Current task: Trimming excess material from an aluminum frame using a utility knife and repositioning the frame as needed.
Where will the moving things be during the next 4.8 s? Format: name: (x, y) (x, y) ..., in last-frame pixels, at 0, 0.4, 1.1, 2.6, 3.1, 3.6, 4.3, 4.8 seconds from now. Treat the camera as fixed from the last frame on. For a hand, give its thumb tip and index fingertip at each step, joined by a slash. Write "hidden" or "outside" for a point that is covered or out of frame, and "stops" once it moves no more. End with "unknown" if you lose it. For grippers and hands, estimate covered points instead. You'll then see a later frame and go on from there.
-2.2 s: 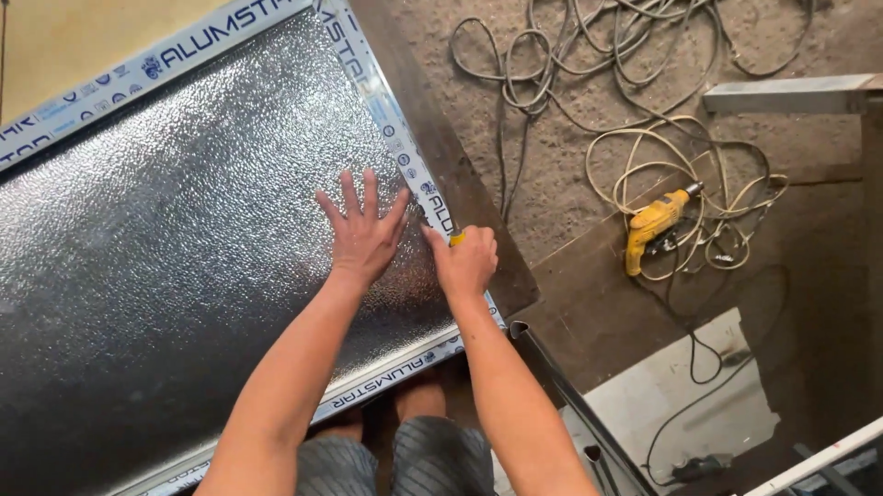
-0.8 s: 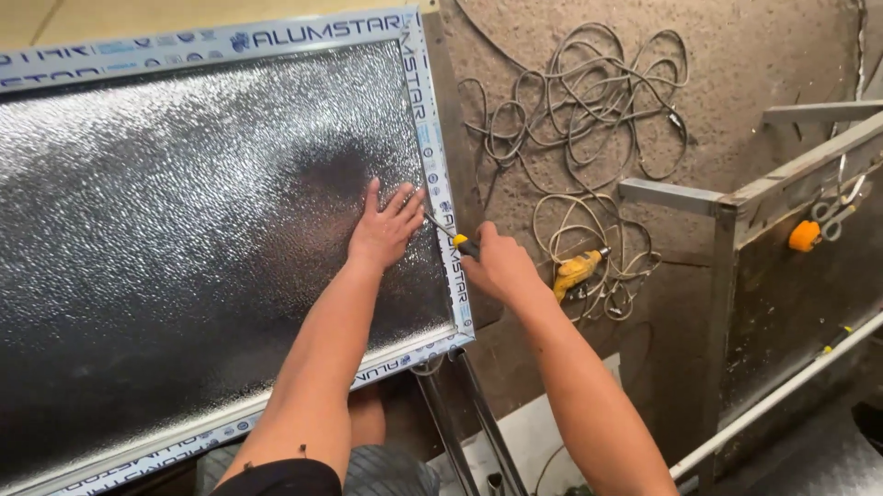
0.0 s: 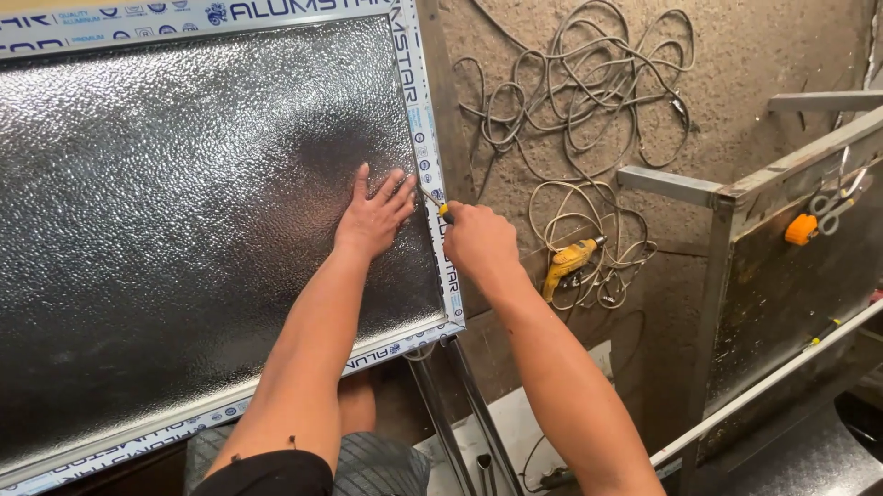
screwdriver with yellow and black handle: (443, 208) (442, 207) hidden hidden hidden (284, 348) outside outside
left hand: (404, 219)/(412, 195) (402, 219)/(411, 196) (392, 222)/(407, 198) outside outside outside outside outside
right hand: (452, 230)/(451, 217) (455, 226)/(450, 218) (447, 237)/(451, 236) unknown

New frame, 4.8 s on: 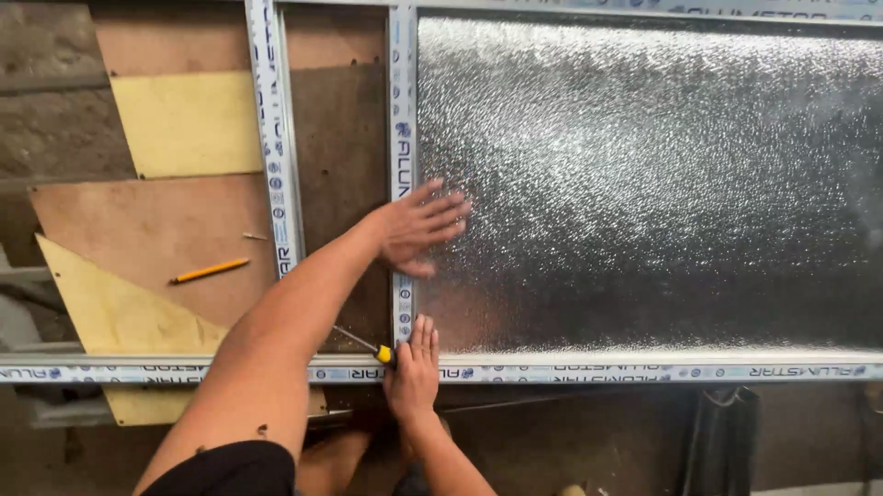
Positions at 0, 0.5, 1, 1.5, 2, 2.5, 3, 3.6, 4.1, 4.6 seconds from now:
screwdriver with yellow and black handle: (384, 354) (383, 344) (396, 347) (409, 346) (403, 345) (409, 400) (417, 406) (435, 397) (444, 350) (418, 333)
left hand: (436, 269)/(470, 222) (411, 284)/(453, 304) (404, 299)/(479, 317) (410, 294)/(441, 294) (395, 305)/(447, 316) (401, 311)/(450, 323) (405, 324)/(454, 334) (403, 354)/(457, 347) (397, 333)/(446, 329) (402, 329)/(445, 327)
right hand: (393, 359)/(400, 355) (401, 358)/(402, 348) (416, 356)/(415, 352) (419, 355)/(424, 342) (407, 344)/(415, 348) (390, 412)/(403, 409) (396, 431)/(420, 415) (420, 400)/(421, 406) (435, 351)/(457, 348) (409, 333)/(440, 332)

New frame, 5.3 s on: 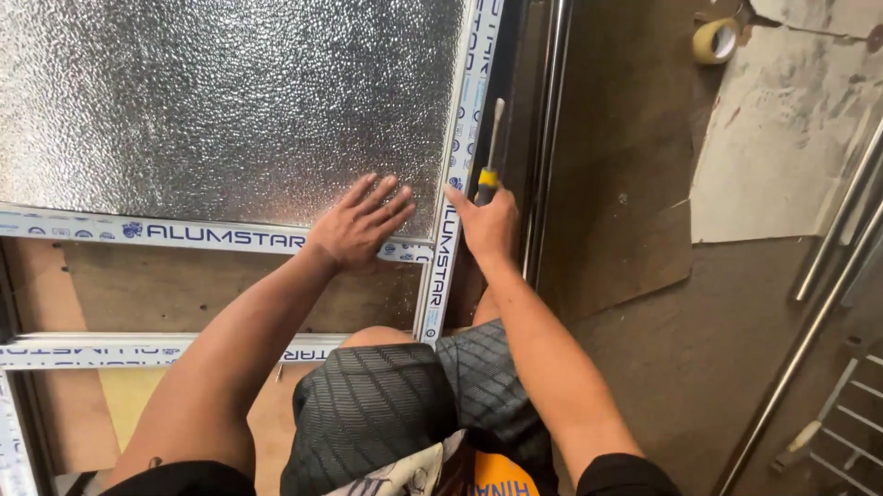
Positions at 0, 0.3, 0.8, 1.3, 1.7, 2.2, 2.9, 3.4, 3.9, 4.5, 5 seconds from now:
screwdriver with yellow and black handle: (488, 178) (480, 178) (469, 222) (458, 280) (455, 270) (452, 272) (450, 274) (450, 274) (450, 278) (449, 281) (443, 276)
left hand: (389, 258)/(414, 208) (400, 268)/(414, 207) (401, 266)/(414, 220) (391, 262)/(413, 231) (396, 269)/(412, 230) (400, 249)/(415, 228) (403, 249)/(414, 229) (405, 260)/(416, 229) (409, 253)/(410, 233) (395, 249)/(405, 233) (399, 258)/(406, 235)
right hand: (447, 196)/(478, 195) (429, 192)/(476, 187) (460, 240)/(483, 235) (464, 302)/(465, 269) (462, 292)/(461, 261) (458, 288)/(457, 263) (456, 297)/(457, 265) (455, 296)/(457, 268) (461, 298)/(459, 275) (463, 294)/(458, 276) (455, 301)/(453, 281)

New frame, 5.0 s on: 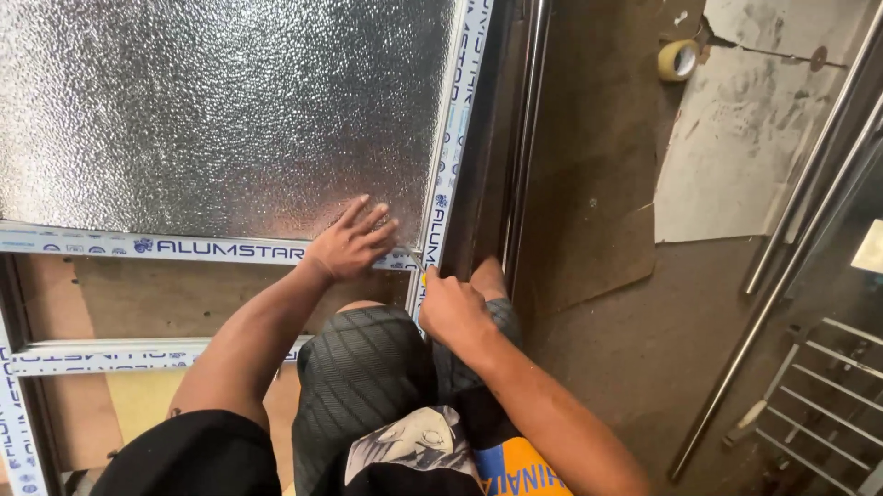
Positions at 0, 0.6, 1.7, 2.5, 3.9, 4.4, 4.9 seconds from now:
screwdriver with yellow and black handle: (425, 278) (426, 273) (429, 218) (416, 222) (391, 177) (304, 228) (270, 237)
left hand: (384, 262)/(390, 242) (383, 259)/(396, 242) (385, 266)/(390, 221) (198, 258)/(190, 196) (186, 267)/(157, 197) (201, 256)/(178, 193) (191, 252)/(164, 183)
right hand: (436, 301)/(434, 282) (441, 297)/(437, 281) (416, 234)/(439, 228) (396, 237)/(429, 225) (371, 185)/(396, 189) (291, 229)/(299, 187) (261, 244)/(273, 198)

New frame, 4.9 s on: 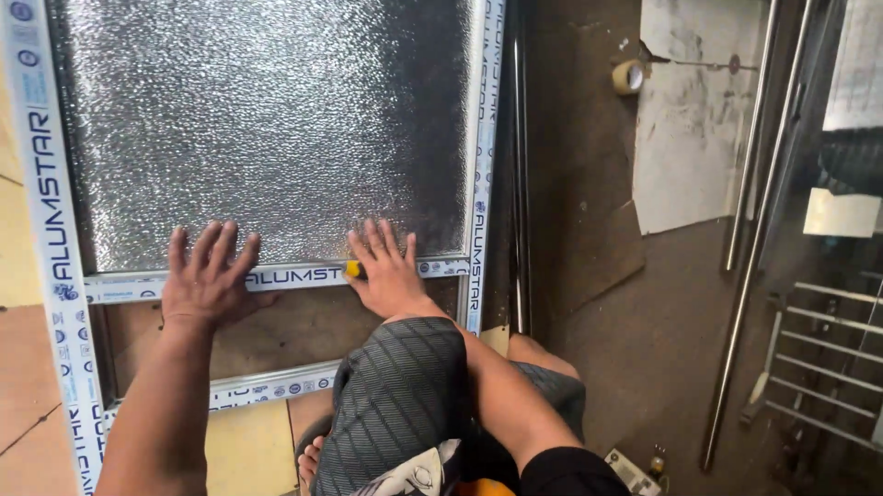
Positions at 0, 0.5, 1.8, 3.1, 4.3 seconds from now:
screwdriver with yellow and black handle: (353, 269) (376, 263) (376, 264) (358, 283) (343, 285)
left hand: (280, 296)/(257, 234) (278, 301)/(257, 231) (285, 284)/(260, 240) (315, 299)/(323, 244) (315, 290)/(321, 247)
right hand: (347, 277)/(352, 234) (363, 265)/(378, 229) (364, 272)/(355, 230) (352, 293)/(351, 254) (349, 305)/(355, 281)

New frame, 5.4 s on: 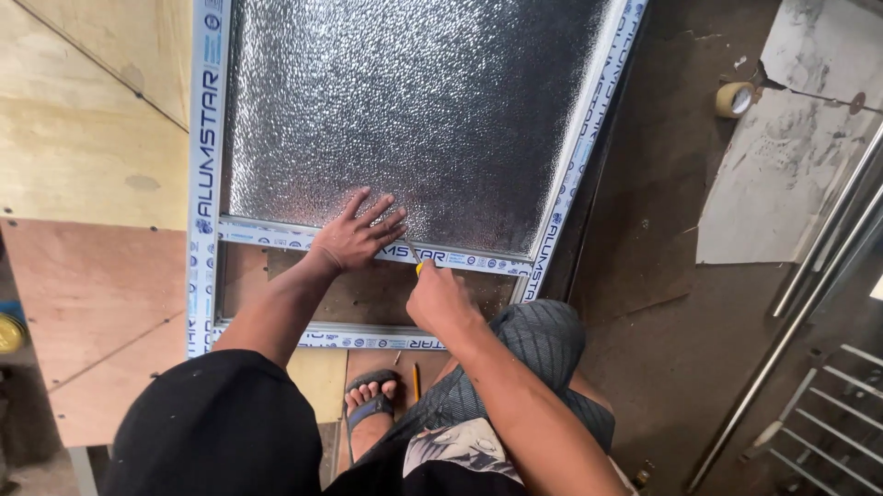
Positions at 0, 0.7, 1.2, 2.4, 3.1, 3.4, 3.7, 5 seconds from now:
left hand: (391, 264)/(405, 232) (388, 264)/(403, 230) (390, 264)/(404, 231) (393, 263)/(396, 232) (378, 264)/(394, 236) (385, 260)/(392, 236) (384, 252)/(393, 235) (401, 288)/(397, 242)

